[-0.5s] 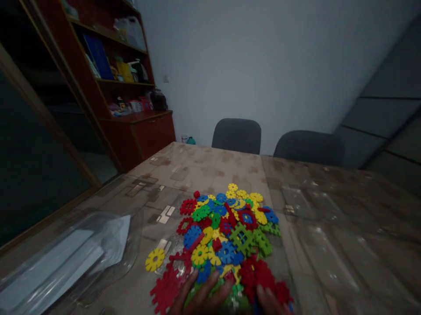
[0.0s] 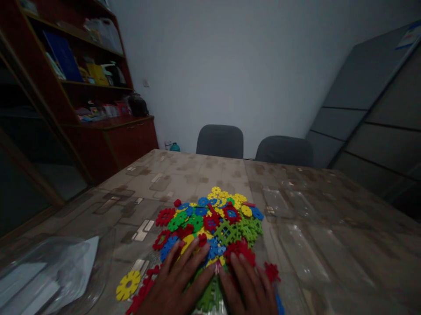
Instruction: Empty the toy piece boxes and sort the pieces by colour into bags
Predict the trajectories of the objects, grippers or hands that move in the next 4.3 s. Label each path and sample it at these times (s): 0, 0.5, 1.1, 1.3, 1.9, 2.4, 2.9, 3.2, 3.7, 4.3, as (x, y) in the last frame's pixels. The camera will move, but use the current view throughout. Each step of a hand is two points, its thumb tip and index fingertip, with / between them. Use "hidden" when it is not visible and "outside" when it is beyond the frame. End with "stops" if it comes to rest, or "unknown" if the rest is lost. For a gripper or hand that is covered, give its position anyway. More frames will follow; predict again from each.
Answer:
left hand: (201, 297)/(215, 270) (200, 293)/(211, 258) (189, 246)/(194, 222) (192, 251)/(200, 227) (195, 268)/(206, 242) (188, 245)/(198, 230) (200, 266)/(206, 239) (190, 250)/(200, 232) (190, 258)/(204, 240) (216, 310)/(223, 263)

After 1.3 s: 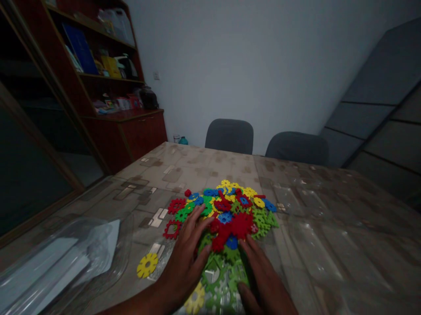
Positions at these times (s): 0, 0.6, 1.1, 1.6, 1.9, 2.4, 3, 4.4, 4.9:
left hand: (205, 240)/(214, 218) (208, 255)/(219, 232) (202, 234)/(211, 221) (213, 254)/(219, 229) (204, 239)/(213, 223) (204, 246)/(217, 230) (228, 295)/(235, 254) (217, 270)/(234, 259) (208, 255)/(218, 234)
right hand: (252, 277)/(246, 242) (255, 278)/(245, 251) (251, 271)/(247, 240) (242, 254)/(243, 229) (262, 257)/(253, 239) (246, 266)/(244, 239) (246, 190)/(242, 186) unknown

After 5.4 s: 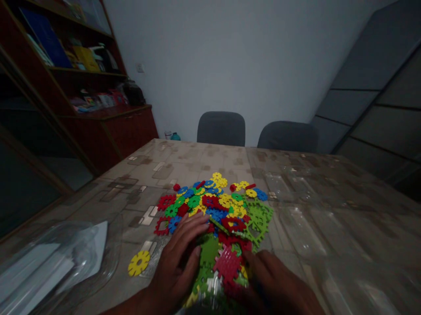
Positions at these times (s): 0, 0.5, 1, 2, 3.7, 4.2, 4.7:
left hand: (196, 245)/(208, 229) (196, 244)/(208, 231) (194, 251)/(209, 241) (194, 240)/(208, 234) (194, 264)/(208, 248) (194, 291)/(219, 276) (175, 300)/(195, 283)

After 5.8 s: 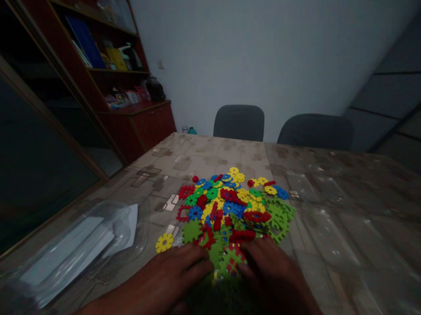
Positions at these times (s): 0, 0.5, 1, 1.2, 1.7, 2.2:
green square lattice toy piece: (232, 261) (231, 264) (244, 253) (253, 247) (235, 262) (248, 262)
right hand: (243, 262)/(236, 251) (231, 283)/(228, 245) (247, 266)/(244, 231) (257, 260)/(250, 227) (241, 275)/(231, 243) (247, 276)/(233, 245)

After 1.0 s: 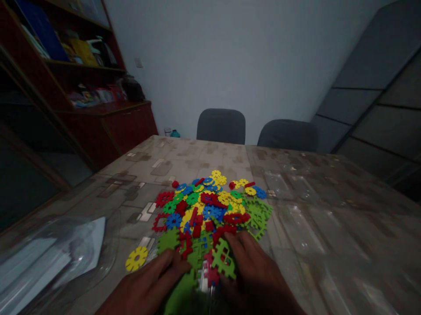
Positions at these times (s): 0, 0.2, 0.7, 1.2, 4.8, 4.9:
green square lattice toy piece: (224, 258) (233, 251) (214, 269) (226, 267) (292, 209) (292, 209)
left hand: (180, 307)/(193, 264) (202, 286)/(211, 240) (213, 299)/(213, 240) (210, 293)/(214, 252) (177, 266)/(195, 243) (183, 279)/(200, 248)
right hand: (228, 272)/(225, 236) (238, 263)/(230, 231) (221, 282)/(211, 249) (226, 282)/(212, 251) unknown

